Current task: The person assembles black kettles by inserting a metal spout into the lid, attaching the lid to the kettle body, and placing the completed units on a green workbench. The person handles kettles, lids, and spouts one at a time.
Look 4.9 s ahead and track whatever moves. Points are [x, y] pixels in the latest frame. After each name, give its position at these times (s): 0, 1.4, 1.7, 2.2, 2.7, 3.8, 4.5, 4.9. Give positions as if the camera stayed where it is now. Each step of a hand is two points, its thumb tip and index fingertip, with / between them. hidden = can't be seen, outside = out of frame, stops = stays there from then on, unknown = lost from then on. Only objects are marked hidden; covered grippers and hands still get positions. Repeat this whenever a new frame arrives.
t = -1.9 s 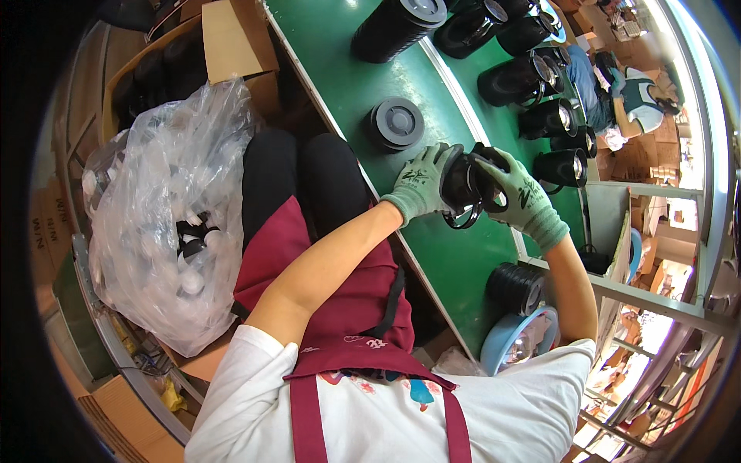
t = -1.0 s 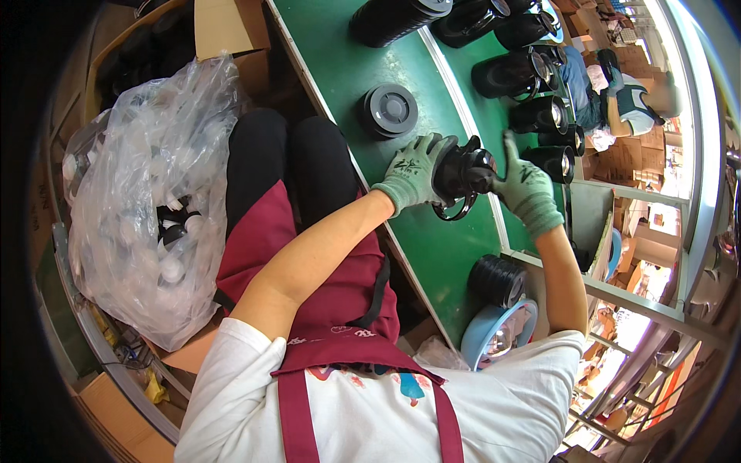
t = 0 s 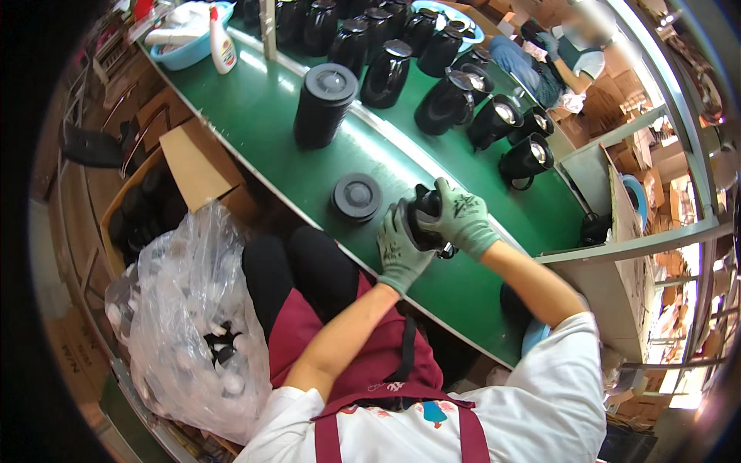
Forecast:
black kettle body: [421, 227] [473, 147] stops
black kettle lid: [432, 208] [496, 127] stops
black kettle body: [474, 84] [506, 60] [411, 187] [337, 332] [293, 326] [288, 328] [303, 331] [303, 335]
round black base cap: [358, 194] [358, 194] [358, 194] [358, 194] [358, 194] [348, 197] [362, 274] [356, 297]
left hand: [441, 239]/[403, 198] [374, 297]/[376, 283] [337, 249]/[368, 241] [337, 337]/[332, 305] [288, 335]/[283, 310] [264, 342]/[260, 321] [267, 339]/[266, 316] [268, 344]/[267, 321]
right hand: [418, 218]/[437, 186] [504, 91]/[511, 78] [469, 213]/[471, 200] [407, 330]/[388, 317] [365, 318]/[344, 293] [334, 217]/[333, 188] [364, 296]/[348, 231] [358, 326]/[336, 263]

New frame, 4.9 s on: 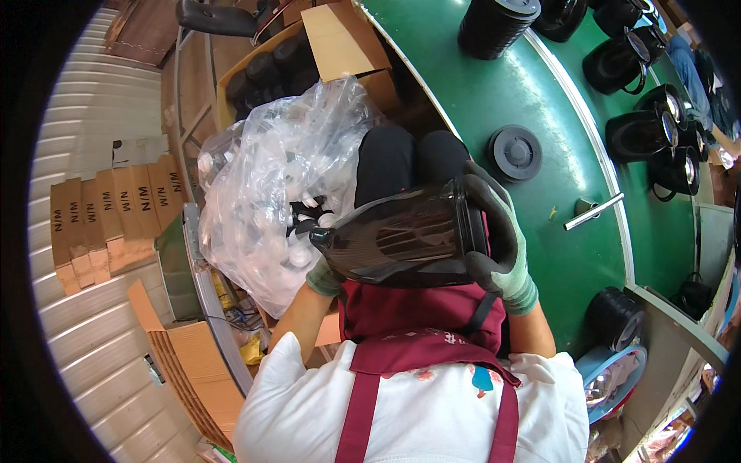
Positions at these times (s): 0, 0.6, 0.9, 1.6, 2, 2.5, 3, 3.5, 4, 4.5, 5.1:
black kettle body: [396, 240] [416, 239] [410, 235] [416, 246] [412, 245] [402, 247] [416, 224] [468, 225] [440, 221] [414, 233] [411, 229]
round black base cap: [472, 226] [500, 227] [496, 216] [483, 237] [489, 236] [492, 234] [509, 208] [484, 199] [456, 188] [433, 210] [414, 219]
metal T-handle wrench: [592, 211] [592, 211] [592, 211] [592, 211] [592, 211] [592, 211] [592, 211] [592, 211] [592, 211] [597, 214] [409, 194]
left hand: [354, 234]/[365, 210] [368, 244]/[375, 217] [374, 231]/[379, 198] [377, 245]/[384, 211] [373, 242]/[381, 206] [361, 238]/[362, 197] [370, 218]/[376, 177] [451, 288]/[441, 239] [398, 263]/[379, 202] [414, 260]/[415, 216] [397, 187]/[391, 153]
right hand: [461, 258]/[471, 178] [495, 225]/[481, 183] [513, 218]/[498, 169] [485, 200]/[461, 189] [483, 201]/[459, 185] [476, 211]/[470, 170] [495, 205]/[479, 182] [476, 218]/[465, 193] [462, 234]/[467, 184] [587, 209]/[591, 204] [441, 211]/[425, 164]

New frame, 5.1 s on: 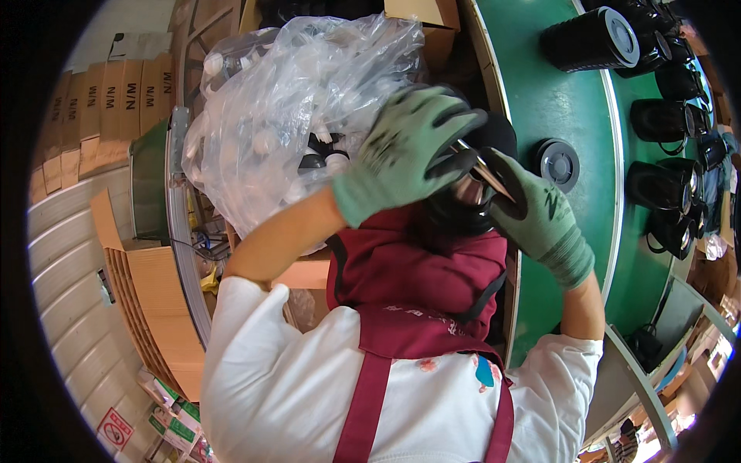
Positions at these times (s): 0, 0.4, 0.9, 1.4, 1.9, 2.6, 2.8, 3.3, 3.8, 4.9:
black kettle body: [459, 208] [459, 208] [459, 208] [459, 208] [459, 208] [459, 208] [459, 208] [459, 208] [481, 211] [584, 223]
round black base cap: [463, 199] [466, 198] [468, 210] [446, 193] [448, 182] [453, 205] [449, 196] [476, 186] [498, 190] hidden
metal T-handle wrench: [477, 176] [480, 190] [466, 199] [442, 183] [451, 168] [473, 177] [471, 169] [509, 158] [598, 241] [632, 256]
left hand: [461, 161]/[472, 126] [471, 169]/[477, 155] [469, 171]/[492, 146] [435, 143]/[427, 117] [439, 179]/[434, 148] [407, 192]/[447, 171] [425, 176]/[454, 171] [464, 154]/[500, 111] [466, 251]/[471, 182] [316, 168]/[307, 145]
right hand: [495, 202]/[494, 149] [480, 211]/[492, 160] [368, 280]/[360, 213] [456, 138]/[455, 122] [447, 129]/[449, 123] [523, 156]/[492, 174] [494, 238]/[473, 216] [518, 198]/[529, 154] [581, 251]/[604, 247] [566, 253]/[578, 263]

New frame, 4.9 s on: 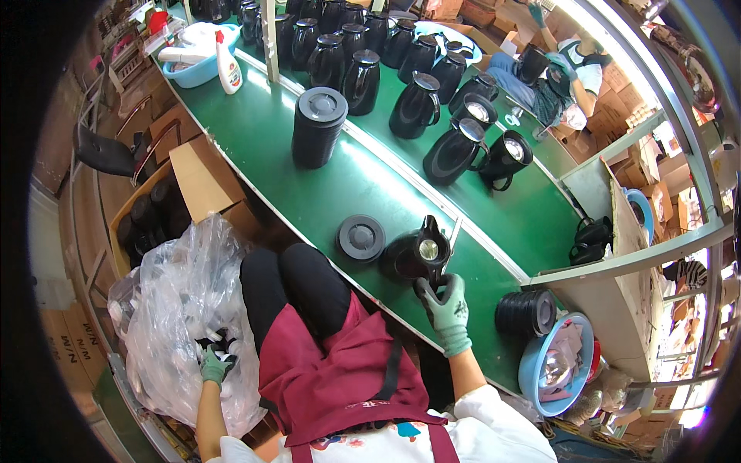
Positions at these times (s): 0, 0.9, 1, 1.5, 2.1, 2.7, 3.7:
black kettle body: [413, 255] [420, 256] [428, 256] [430, 258] [429, 257] [424, 254] [528, 209]
black kettle lid: hidden [457, 243] [447, 243] [445, 245] [445, 244] [438, 239] [554, 205]
left hand: [231, 360]/[214, 347] [420, 283]/[396, 224] [429, 278]/[416, 220] [434, 279]/[419, 223] [434, 280]/[420, 224] [442, 274]/[410, 230] [399, 272]/[392, 239]
right hand: [422, 286]/[443, 280] [446, 262]/[459, 212] [439, 265]/[440, 216] [451, 267]/[444, 215] [441, 267]/[450, 224] [426, 254]/[449, 226] [541, 204]/[561, 204]

